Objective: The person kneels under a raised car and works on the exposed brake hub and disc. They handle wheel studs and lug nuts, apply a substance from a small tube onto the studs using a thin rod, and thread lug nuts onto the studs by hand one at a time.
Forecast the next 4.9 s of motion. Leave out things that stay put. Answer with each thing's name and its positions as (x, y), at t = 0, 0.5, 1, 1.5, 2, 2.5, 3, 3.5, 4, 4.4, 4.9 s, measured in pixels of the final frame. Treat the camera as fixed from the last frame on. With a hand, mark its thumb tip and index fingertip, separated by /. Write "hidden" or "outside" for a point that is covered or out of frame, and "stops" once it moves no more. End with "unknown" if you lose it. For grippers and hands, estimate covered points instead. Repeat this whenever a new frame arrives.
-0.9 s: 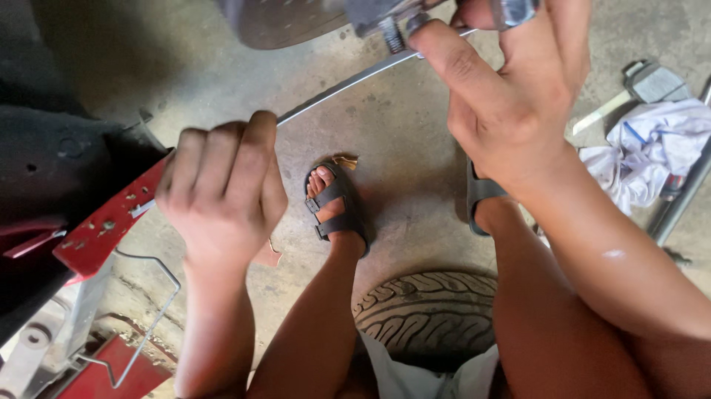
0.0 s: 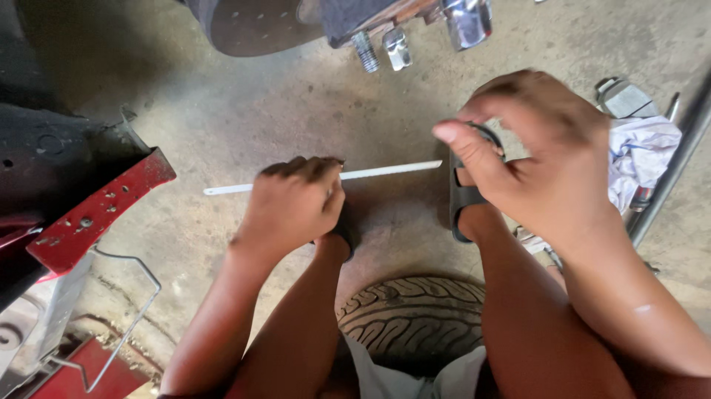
thin hacksaw blade: (323, 177) (335, 187) (328, 194) (349, 202) (351, 201) (352, 202) (354, 204) stops
chrome lug nut: (468, 22) (466, 3) (468, 10) (473, 8) (477, 18) (485, 16) (493, 26) (495, 29) (497, 29) (494, 32) (497, 37)
left hand: (330, 182)/(332, 175) (343, 191)/(338, 190) (337, 195)/(335, 190) (358, 200)/(350, 201) (360, 201)/(355, 201) (364, 204)/(359, 201) (368, 208)/(364, 202) stops
right hand: (430, 135)/(459, 118) outside/(461, 29) outside/(457, 75) (449, 3)/(488, 31) (441, 62)/(529, 25) (517, 10)/(442, 60) (555, 10)/(458, 46) (544, 2)/(470, 72) outside/(440, 62) outside/(460, 72) outside/(457, 54)

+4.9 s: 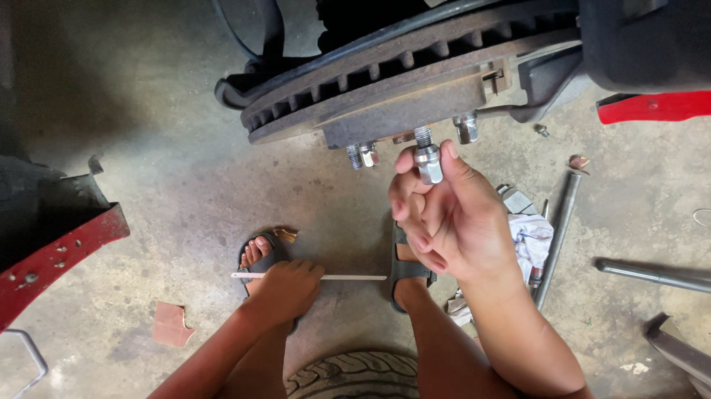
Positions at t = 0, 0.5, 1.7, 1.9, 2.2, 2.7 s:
chrome lug nut: (429, 164) (430, 165) (368, 182) (362, 177) stops
right hand: (464, 151)/(407, 173) (464, 163)/(413, 189) (369, 198)/(355, 186) (362, 196)/(356, 186) (357, 195)/(365, 184) (373, 177)/(343, 172)

